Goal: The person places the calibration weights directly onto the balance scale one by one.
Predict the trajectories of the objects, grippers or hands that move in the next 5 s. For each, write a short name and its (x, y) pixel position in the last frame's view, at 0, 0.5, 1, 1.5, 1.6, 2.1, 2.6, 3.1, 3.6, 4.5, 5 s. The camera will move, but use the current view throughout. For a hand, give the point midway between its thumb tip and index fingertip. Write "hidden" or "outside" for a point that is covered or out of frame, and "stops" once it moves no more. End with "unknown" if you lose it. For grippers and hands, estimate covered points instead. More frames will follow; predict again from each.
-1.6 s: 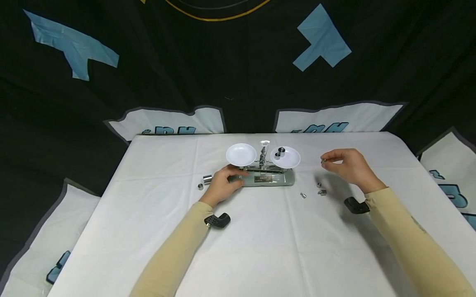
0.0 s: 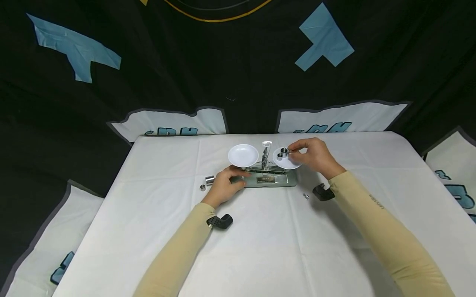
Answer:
right hand: (285, 152) (284, 153) (283, 153) (284, 152) (286, 150) (309, 148) (332, 164) (324, 180) (319, 187) (316, 193) (317, 194)

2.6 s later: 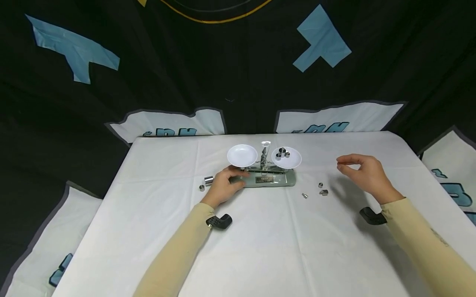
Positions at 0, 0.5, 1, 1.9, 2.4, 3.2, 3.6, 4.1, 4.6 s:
medium steel calibration weight: (324, 192) (324, 192) (324, 192) (323, 192) (322, 193) (322, 192) (319, 190) (320, 185) (316, 176)
right hand: (330, 163) (322, 179) (317, 186) (315, 193) (315, 194) (315, 194) (312, 189) (313, 185) (310, 177)

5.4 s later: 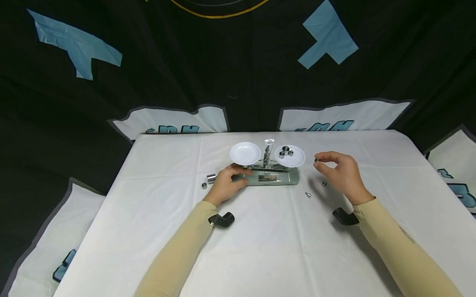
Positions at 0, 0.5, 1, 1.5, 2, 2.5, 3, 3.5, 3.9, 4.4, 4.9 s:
medium steel calibration weight: (316, 160) (301, 150) (289, 153) (286, 155) stops
right hand: (310, 160) (295, 152) (283, 154) (280, 157) (279, 157) (283, 153) (321, 148) (338, 159) (334, 169) (326, 175) (319, 181)

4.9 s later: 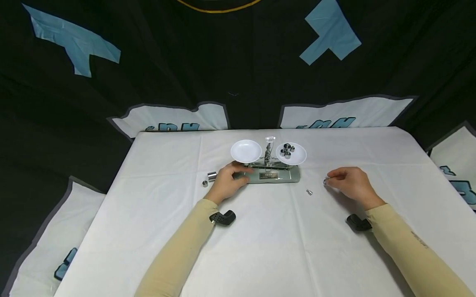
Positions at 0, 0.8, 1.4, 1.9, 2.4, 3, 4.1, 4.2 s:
small steel calibration weight: (325, 181) (325, 181) (324, 180) (326, 178) (326, 169) (324, 166) (312, 151) (311, 150)
right hand: (321, 179) (318, 181) (318, 181) (321, 179) (319, 171) (318, 166) (305, 152) (304, 151)

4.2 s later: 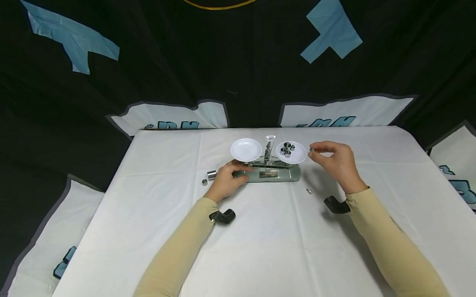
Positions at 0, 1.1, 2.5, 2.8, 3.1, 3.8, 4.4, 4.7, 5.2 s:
small steel calibration weight: (311, 149) (294, 150) stops
right hand: (304, 150) (289, 152) (294, 146) (301, 145) (311, 145) (323, 156) (309, 177) (305, 184) (302, 187)

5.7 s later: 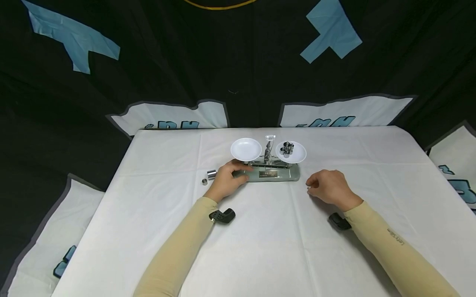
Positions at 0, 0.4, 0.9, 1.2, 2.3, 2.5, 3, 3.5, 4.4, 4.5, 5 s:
tiny steel calibration weight: (309, 188) (309, 188) (309, 187) (311, 185) (310, 183) (311, 182) (311, 183) (310, 187) (315, 171) (315, 169) (316, 160)
right hand: (302, 188) (302, 188) (303, 186) (304, 184) (305, 183) (305, 182) (306, 184) (305, 188) (308, 174) (309, 171) (309, 161)

